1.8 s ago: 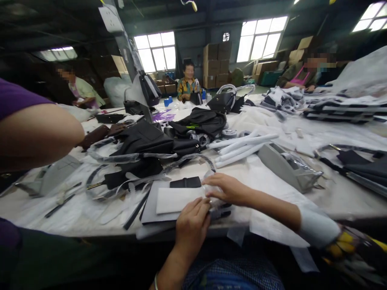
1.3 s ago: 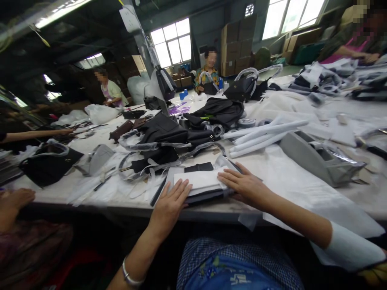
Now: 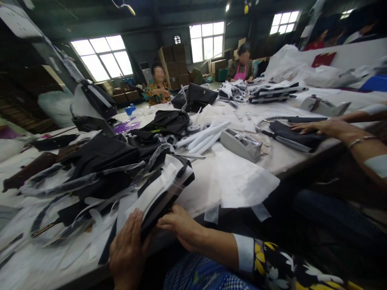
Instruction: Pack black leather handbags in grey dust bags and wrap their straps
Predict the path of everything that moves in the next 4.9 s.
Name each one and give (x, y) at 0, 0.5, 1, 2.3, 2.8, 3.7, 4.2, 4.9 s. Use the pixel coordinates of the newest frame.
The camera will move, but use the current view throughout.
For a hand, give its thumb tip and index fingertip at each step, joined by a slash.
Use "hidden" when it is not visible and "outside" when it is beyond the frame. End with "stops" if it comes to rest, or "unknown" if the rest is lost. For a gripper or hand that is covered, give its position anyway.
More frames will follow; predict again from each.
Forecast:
folded black handbag with white padding: (154, 196) (157, 192) (157, 189) (170, 180) (176, 199) (175, 194) (175, 194) (178, 202)
small curved white paper scrap: hidden hidden hidden hidden hidden (125, 141) (93, 155) (93, 155)
left hand: (148, 227)/(139, 213) (149, 223)/(142, 210) (149, 220)/(140, 208) (164, 212)/(161, 200) (169, 224)/(178, 215) (169, 222)/(177, 213) (170, 222)/(177, 213) (174, 231)/(183, 221)
right hand: (158, 222)/(153, 211) (198, 234)/(202, 200) (183, 215)/(188, 190) (182, 222)/(169, 220) (162, 173)/(166, 170) (125, 145)/(132, 147) (129, 156)/(138, 159) (164, 176)/(167, 171)

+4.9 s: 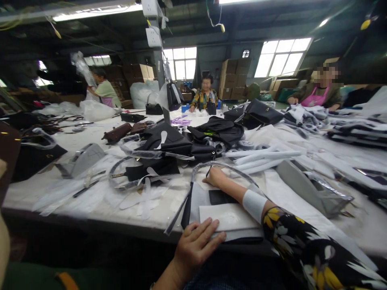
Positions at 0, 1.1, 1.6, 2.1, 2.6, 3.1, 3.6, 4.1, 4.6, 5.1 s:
folded black handbag with white padding: (224, 213) (226, 211) (231, 209) (231, 210) (227, 209) (226, 208) (231, 210) (232, 208) (229, 209) (228, 206)
translucent white wrapping strip: hidden (199, 162) (210, 230) (215, 249) (213, 248) (214, 249) (214, 250) (213, 250) (214, 250) (211, 249)
left hand: (213, 239)/(225, 234) (214, 237)/(224, 231) (215, 237)/(220, 232) (207, 235)/(208, 228) (206, 237)/(216, 226) (205, 236)/(216, 226) (202, 233)/(217, 224) (202, 234)/(217, 225) (204, 236)/(216, 226) (205, 237)/(215, 227)
right hand: (204, 178)/(207, 175) (197, 171)/(196, 170) (219, 229)/(206, 229) (222, 238)/(210, 234) (215, 206)/(209, 196) (206, 208)/(204, 203) (210, 264)/(205, 246) (207, 271)/outside (213, 208)/(210, 196) (216, 223)/(211, 223)

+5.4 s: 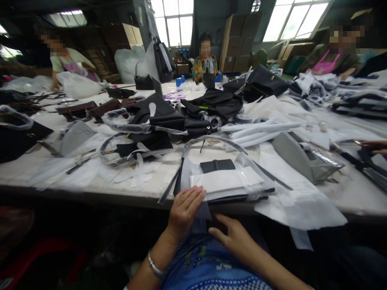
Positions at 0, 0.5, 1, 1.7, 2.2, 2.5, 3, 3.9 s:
translucent white wrapping strip: (201, 217) (202, 224) (202, 220) (198, 225) (199, 231) (198, 213) (196, 227) (200, 222)
left hand: (192, 203)/(206, 194) (195, 202)/(207, 193) (200, 215)/(204, 191) (194, 204)/(205, 195) (196, 203)/(206, 195) (198, 205)/(205, 195) stops
right hand: (209, 230)/(205, 219) (204, 249)/(206, 259) (207, 199)/(204, 197) (205, 228)/(197, 228) (205, 242)/(195, 239) (207, 208)/(197, 208) (218, 222)/(204, 217) (206, 212)/(197, 212)

